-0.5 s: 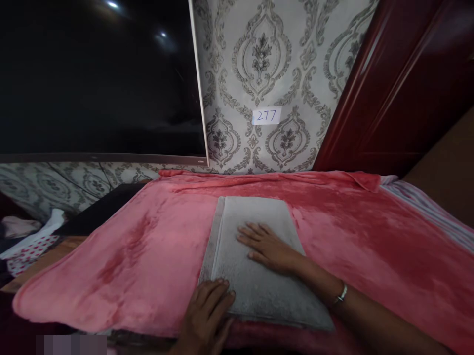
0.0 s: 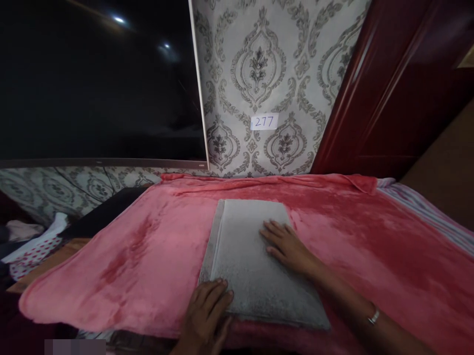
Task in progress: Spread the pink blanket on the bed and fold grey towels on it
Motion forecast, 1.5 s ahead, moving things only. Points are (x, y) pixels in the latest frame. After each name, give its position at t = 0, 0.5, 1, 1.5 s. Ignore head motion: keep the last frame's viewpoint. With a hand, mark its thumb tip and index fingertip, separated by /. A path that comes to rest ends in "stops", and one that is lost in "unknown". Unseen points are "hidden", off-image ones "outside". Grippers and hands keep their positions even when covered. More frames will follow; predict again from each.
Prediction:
left hand: (222, 309)/(232, 295) (222, 308)/(233, 295) (221, 309)/(232, 295) (203, 305)/(224, 290)
right hand: (266, 250)/(258, 233) (276, 274)/(263, 250) (303, 253)/(292, 234) (308, 277)/(296, 252)

